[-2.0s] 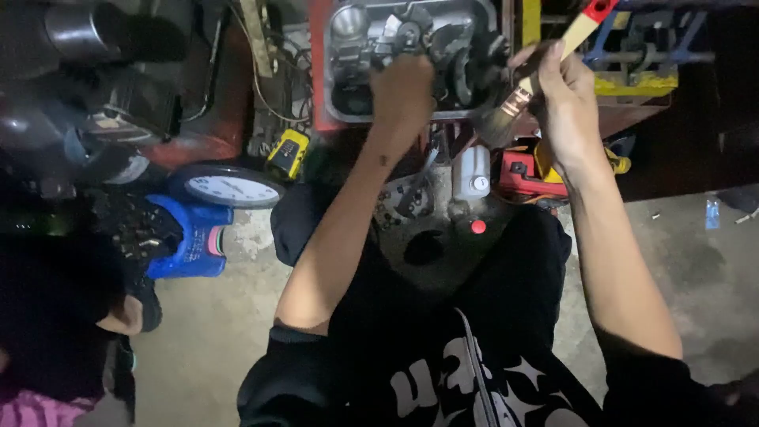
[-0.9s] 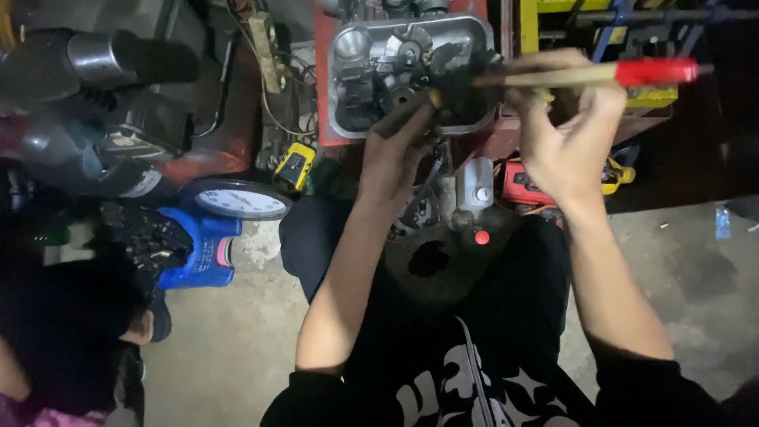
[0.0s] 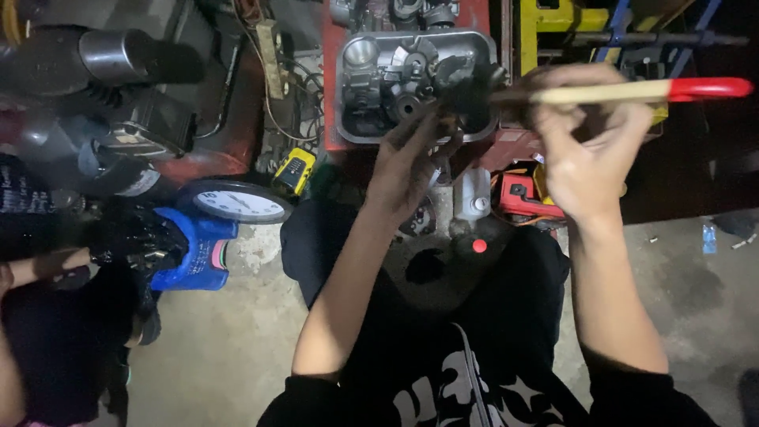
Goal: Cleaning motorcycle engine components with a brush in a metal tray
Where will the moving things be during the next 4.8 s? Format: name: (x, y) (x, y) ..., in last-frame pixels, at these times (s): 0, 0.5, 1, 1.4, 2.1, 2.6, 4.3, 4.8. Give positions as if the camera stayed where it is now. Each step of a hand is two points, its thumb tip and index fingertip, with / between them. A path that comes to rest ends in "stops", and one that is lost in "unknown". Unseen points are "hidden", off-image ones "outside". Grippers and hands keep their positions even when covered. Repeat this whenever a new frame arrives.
wooden paintbrush with red-tipped handle: (595, 93) (603, 94) (581, 88) (562, 100) (574, 97) (575, 118) (594, 131) (614, 139)
left hand: (431, 126)/(431, 100) (429, 126)/(431, 98) (427, 122)/(433, 99) (424, 128)/(413, 98) (432, 131)/(401, 89) (430, 191)/(430, 194) (451, 68)/(445, 66) (445, 86)/(438, 66)
right hand: (536, 94)/(546, 89) (538, 88)/(552, 80) (527, 81)/(535, 76) (505, 103)/(517, 93) (524, 87)/(533, 79) (549, 127)/(593, 120) (555, 131)/(568, 122) (564, 139)/(571, 128)

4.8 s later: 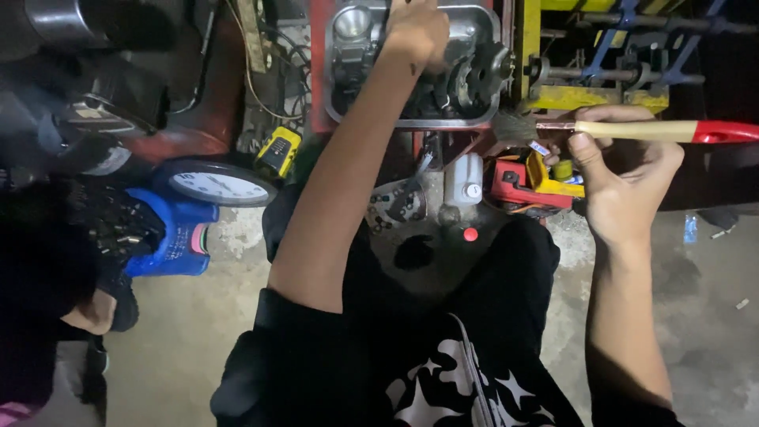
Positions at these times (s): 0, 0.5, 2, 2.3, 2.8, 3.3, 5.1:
wooden paintbrush with red-tipped handle: (629, 129) (654, 139) (670, 152) (662, 147) (619, 121) (623, 92) (505, 90)
left hand: (442, 64)/(434, 40) (462, 62)/(454, 37) unknown
right hand: (574, 127)/(582, 116) (601, 136)/(615, 126) (624, 145)/(641, 134) (608, 144)/(623, 134) (559, 115)/(573, 103) (552, 82)/(564, 71) (486, 88)/(501, 77)

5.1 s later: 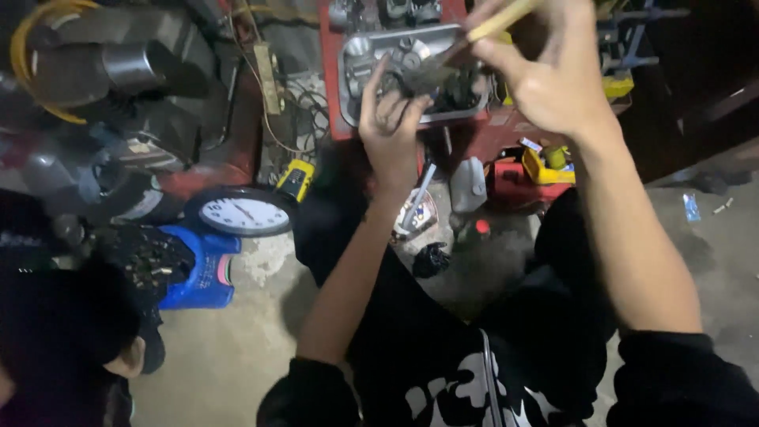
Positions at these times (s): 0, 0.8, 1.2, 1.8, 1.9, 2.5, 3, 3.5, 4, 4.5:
wooden paintbrush with red-tipped handle: (489, 27) outside outside outside outside outside outside outside outside outside
small blue roller weight: hidden (464, 8) (446, 31) (450, 28) (451, 28) (452, 34) (453, 39) (453, 43) (452, 46) (452, 49)
left hand: (427, 97)/(383, 57) (459, 16)/outside (433, 37)/outside (439, 42)/outside (438, 42)/outside (440, 49)/(426, 0) (447, 46)/(429, 3) (438, 45)/(422, 6) (449, 49)/(434, 10) (441, 50)/(441, 39)
right hand: (475, 30)/(484, 17) outside outside outside outside outside outside outside outside outside

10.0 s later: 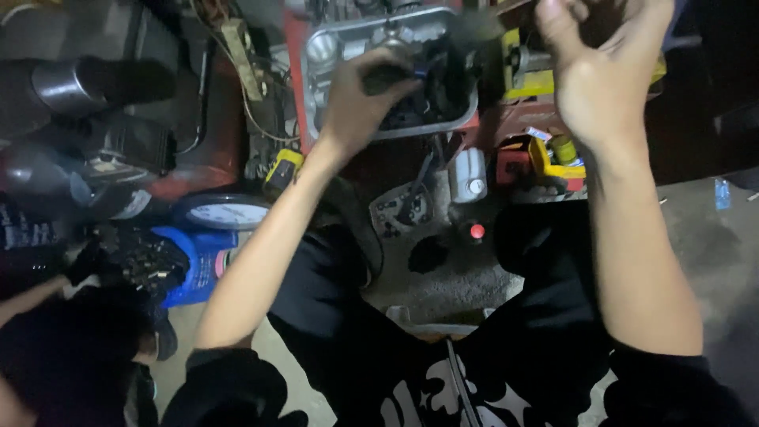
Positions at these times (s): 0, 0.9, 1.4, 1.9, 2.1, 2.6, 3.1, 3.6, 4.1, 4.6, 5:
wooden paintbrush with red-tipped handle: hidden outside outside outside outside (552, 3) (546, 6) outside (548, 24) (560, 7) (547, 26)
left hand: (417, 82)/(417, 69) (407, 77)/(419, 54) (413, 78)/(413, 52) (421, 87)/(381, 21) (419, 87)/(372, 18) (407, 83)/(413, 56) (409, 58)/(417, 57) (404, 62)/(412, 59) (403, 61)/(411, 58) (407, 82)/(410, 53) (404, 90)/(373, 30)

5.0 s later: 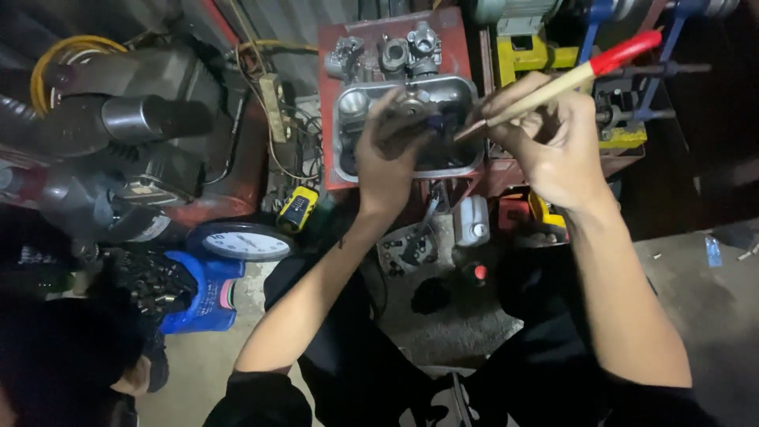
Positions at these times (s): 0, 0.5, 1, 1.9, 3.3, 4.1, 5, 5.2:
wooden paintbrush with red-tipped handle: (540, 96) (552, 81) (554, 92) (540, 99) (569, 86) (571, 85) (557, 90) (574, 94)
left hand: (423, 138)/(402, 91) (431, 133)/(396, 85) (419, 137)/(395, 86) (413, 126)/(423, 115) (417, 136)/(422, 118) (434, 141)/(395, 89) (429, 151)/(415, 95) (428, 139)/(432, 114)
right hand: (501, 117)/(490, 115) (506, 100)/(501, 93) (498, 113)/(496, 107) (496, 114)/(487, 110) (510, 91)/(519, 85) (519, 93)/(528, 85) (511, 105)/(506, 96) (514, 105)/(508, 95)

